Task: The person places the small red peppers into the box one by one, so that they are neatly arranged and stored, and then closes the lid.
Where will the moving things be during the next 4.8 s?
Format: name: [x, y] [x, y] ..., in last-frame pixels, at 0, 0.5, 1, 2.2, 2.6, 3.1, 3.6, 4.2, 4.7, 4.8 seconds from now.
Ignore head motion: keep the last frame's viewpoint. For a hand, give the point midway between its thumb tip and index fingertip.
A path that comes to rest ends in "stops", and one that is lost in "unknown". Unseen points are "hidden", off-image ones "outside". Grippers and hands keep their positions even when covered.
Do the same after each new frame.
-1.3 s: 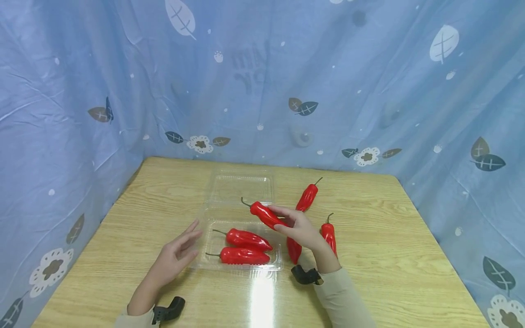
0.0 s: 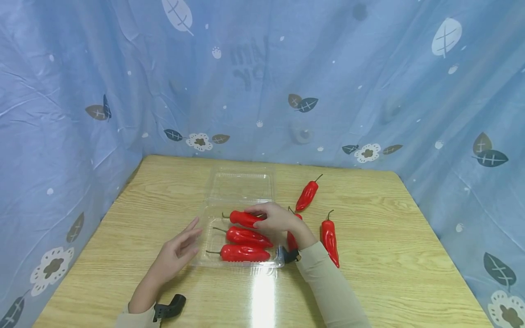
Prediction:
right hand: [250, 220] [249, 222] [249, 222] [271, 209] [289, 211] [312, 218] [331, 221] [335, 231] [333, 235] [333, 235]

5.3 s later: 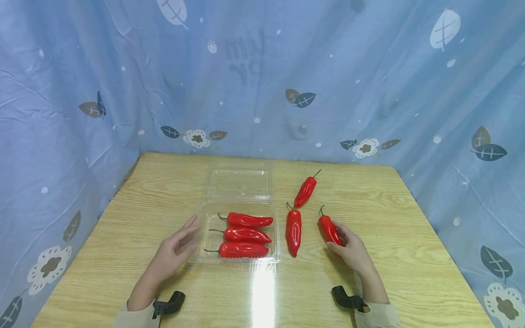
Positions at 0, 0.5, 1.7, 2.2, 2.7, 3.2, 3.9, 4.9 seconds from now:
red chili pepper: [331, 233] [332, 232] [328, 229] [321, 228] [311, 224] [293, 221] [272, 220] [246, 238]
right hand: [332, 233] [334, 232] [333, 228] [325, 227] [315, 225] [297, 223] [275, 223] [248, 239]

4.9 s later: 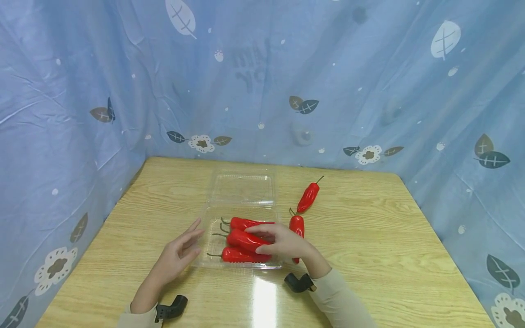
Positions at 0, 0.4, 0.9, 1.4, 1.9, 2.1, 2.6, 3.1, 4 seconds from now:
right hand: [251, 243] [247, 248] [245, 251] [244, 252] [245, 247] [246, 244] [259, 232] [285, 227] [305, 228]

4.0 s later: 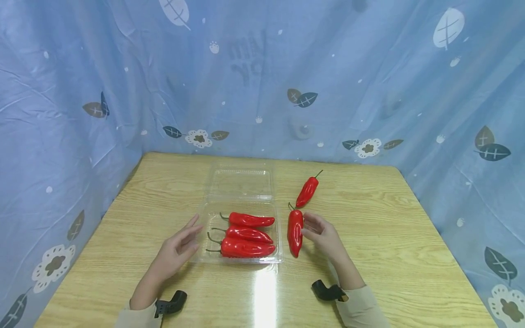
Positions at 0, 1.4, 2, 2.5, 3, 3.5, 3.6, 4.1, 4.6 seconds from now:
red chili pepper: [294, 232] [296, 230] [298, 228] [299, 226] [300, 224] [299, 223] [299, 222] [294, 220] [274, 218]
right hand: [304, 224] [298, 226] [301, 223] [302, 222] [304, 220] [305, 219] [305, 218] [301, 215] [279, 215]

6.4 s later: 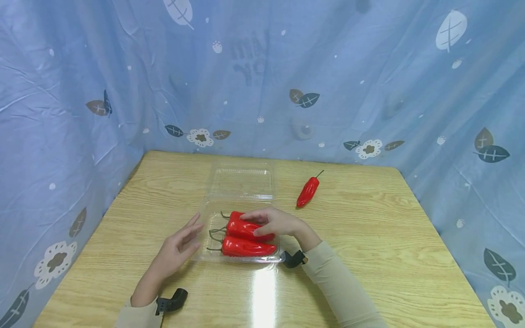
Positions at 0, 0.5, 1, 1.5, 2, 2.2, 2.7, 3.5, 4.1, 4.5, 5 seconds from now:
right hand: [247, 228] [248, 220] [267, 206] [291, 196] [311, 192] [317, 190] [321, 188] [313, 188] [314, 189] [315, 190] [311, 187]

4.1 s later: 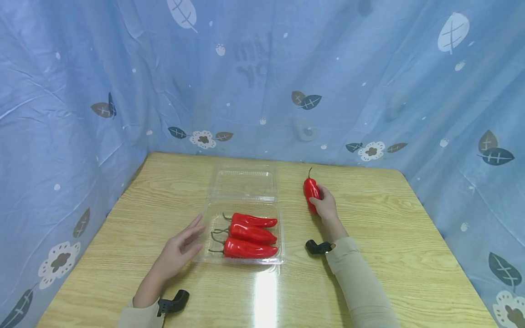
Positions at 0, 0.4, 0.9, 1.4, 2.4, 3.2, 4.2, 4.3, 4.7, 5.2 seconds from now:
red chili pepper: [312, 195] [312, 195] [309, 193] [303, 191] [278, 199] [259, 214] [255, 215] stops
right hand: [316, 191] [317, 192] [314, 189] [307, 188] [278, 196] [257, 212] [253, 214] [253, 213] [250, 213] [249, 207]

